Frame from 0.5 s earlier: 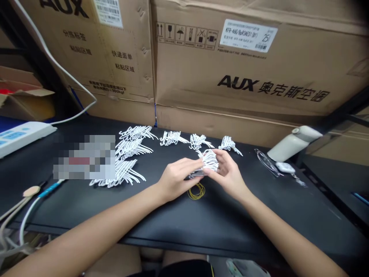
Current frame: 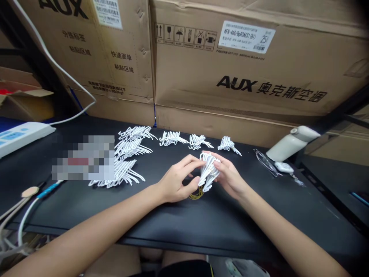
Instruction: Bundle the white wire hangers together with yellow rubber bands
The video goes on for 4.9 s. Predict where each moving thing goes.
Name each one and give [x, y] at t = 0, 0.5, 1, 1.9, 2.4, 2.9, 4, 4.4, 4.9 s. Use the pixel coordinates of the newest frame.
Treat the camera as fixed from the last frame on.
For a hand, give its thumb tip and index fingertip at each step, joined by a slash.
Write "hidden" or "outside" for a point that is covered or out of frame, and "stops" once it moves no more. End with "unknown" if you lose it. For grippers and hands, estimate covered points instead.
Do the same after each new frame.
banded bundle of white wire hangers: [208, 171] [208, 184] [208, 183] [208, 170] [203, 171] [202, 169] [197, 163] [197, 162] [200, 161]
left hand: [199, 181]/[210, 165] [207, 184]/[207, 183] [208, 189]/[210, 189] [207, 177]/[209, 168] [206, 178]/[202, 168] [204, 175]/[199, 167] [196, 161]/[196, 160] [196, 161]/[198, 160] [201, 169]/[202, 161]
right hand: [211, 162]/[203, 153] [207, 165]/[197, 161] [210, 164]/[201, 161] [216, 156]/[204, 149] [211, 165]/[211, 157] [208, 168]/[206, 166] [212, 156]/[208, 152] [204, 162]/[200, 162] [208, 161]/[204, 157]

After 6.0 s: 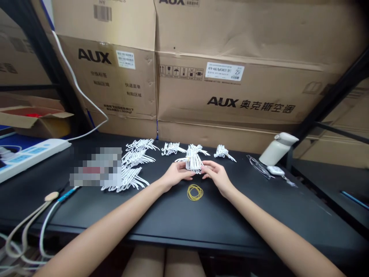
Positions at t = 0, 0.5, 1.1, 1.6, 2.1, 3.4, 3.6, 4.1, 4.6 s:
banded bundle of white wire hangers: [193, 161] [192, 162] [192, 170] [197, 170] [204, 168] [226, 166] [223, 165] stops
loose bunch of white wire hangers: [125, 179] [125, 179] [125, 179] [125, 179] [125, 179] [132, 178] [147, 179] [171, 166] [169, 166]
left hand: [198, 174]/[197, 165] [194, 169]/[194, 166] [193, 166]/[191, 167] [190, 164]/[190, 166] [191, 165]/[190, 166] [136, 184]/[131, 171] [152, 184]/[153, 171] [174, 169]/[174, 156] [170, 158]/[164, 163]
right hand: [201, 167]/[200, 164] [203, 168]/[201, 166] [200, 173]/[200, 171] [214, 167]/[218, 163] [214, 170]/[210, 168] [239, 164]/[236, 156] [239, 163]/[239, 156] [258, 151]/[272, 139] [184, 171]/[185, 169]

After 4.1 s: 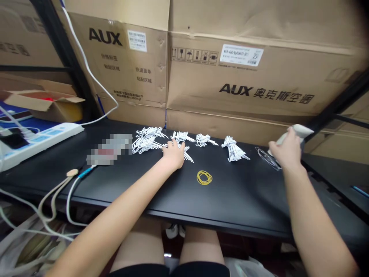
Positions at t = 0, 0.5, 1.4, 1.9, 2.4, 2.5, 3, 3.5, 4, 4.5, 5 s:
white wire hanger: hidden hidden [191, 152] [196, 154] [198, 152] [191, 158] [188, 162] [189, 165] [189, 165] [189, 165] hidden
white wire hanger: hidden hidden hidden hidden hidden hidden hidden [191, 153] [205, 151] [196, 157] [192, 163]
left hand: [183, 155]/[183, 144] [179, 145]/[172, 150] [187, 150]/[189, 150] [188, 151]/[189, 152] [191, 146]/[191, 144] [193, 151]/[192, 146] [192, 148]/[187, 152] [186, 149]/[186, 150] stops
right hand: [269, 140]/[285, 128] [193, 157]/[193, 155] [194, 155]/[197, 157] [202, 155]/[203, 157] [206, 153]/[208, 156] [202, 158]/[202, 161] [200, 164]/[199, 166] [196, 155]/[196, 158] [213, 156]/[214, 156] [206, 160]/[206, 161] [201, 168]/[203, 168]

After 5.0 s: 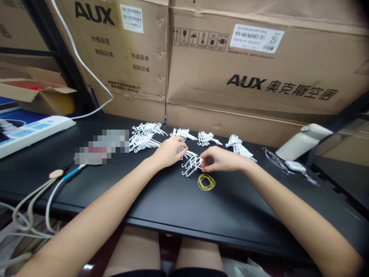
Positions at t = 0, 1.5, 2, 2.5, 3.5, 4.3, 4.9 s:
white wire hanger: hidden [206, 155] [203, 161] [194, 166] hidden hidden hidden
white wire hanger: hidden hidden hidden hidden hidden [190, 152] [209, 152]
right hand: [204, 171]/[206, 172] [213, 160]/[214, 160] [214, 164]/[215, 166] [203, 169]/[204, 172] [197, 156]/[198, 159] [200, 156]/[200, 160] [221, 159]/[223, 161]

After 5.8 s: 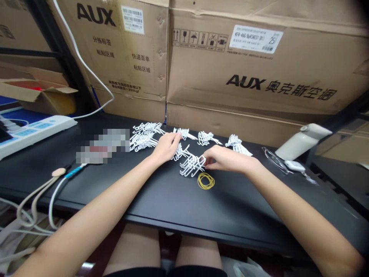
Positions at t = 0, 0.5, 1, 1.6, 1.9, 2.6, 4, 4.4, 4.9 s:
white wire hanger: hidden hidden hidden hidden [190, 152] [207, 160] hidden hidden hidden
left hand: [180, 134]/[183, 141] [181, 135]/[183, 141] [182, 136]/[184, 142] [182, 144]/[186, 145] stops
right hand: [207, 168]/[206, 170] [203, 169]/[206, 171] [198, 170]/[202, 172] [196, 153]/[194, 154] [203, 157]/[202, 159] [222, 163]/[220, 165] [200, 161]/[196, 161] [195, 156]/[193, 158] [219, 158]/[215, 161]

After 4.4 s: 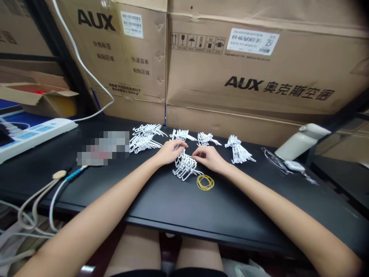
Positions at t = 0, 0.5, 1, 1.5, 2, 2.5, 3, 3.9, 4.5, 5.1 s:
white wire hanger: hidden [204, 157] [200, 168] [191, 170] hidden hidden hidden hidden hidden hidden
white wire hanger: hidden hidden hidden hidden hidden [198, 157] [204, 162] [193, 168] hidden hidden
left hand: [183, 147]/[188, 148] [183, 147]/[186, 147] [183, 147]/[186, 148] [183, 147]/[186, 147] [183, 147]/[188, 148] [181, 147]/[186, 147] [181, 146]/[186, 147] [183, 143]/[186, 146] [188, 178]/[196, 163] [198, 170]/[195, 167]
right hand: [195, 157]/[193, 159] [218, 159]/[215, 162] [212, 169]/[212, 172] [200, 173]/[201, 175] [194, 157]/[193, 157] [206, 161]/[206, 162] [216, 166]/[214, 167] [201, 174]/[201, 174] [193, 174]/[192, 165] [193, 161]/[193, 154]

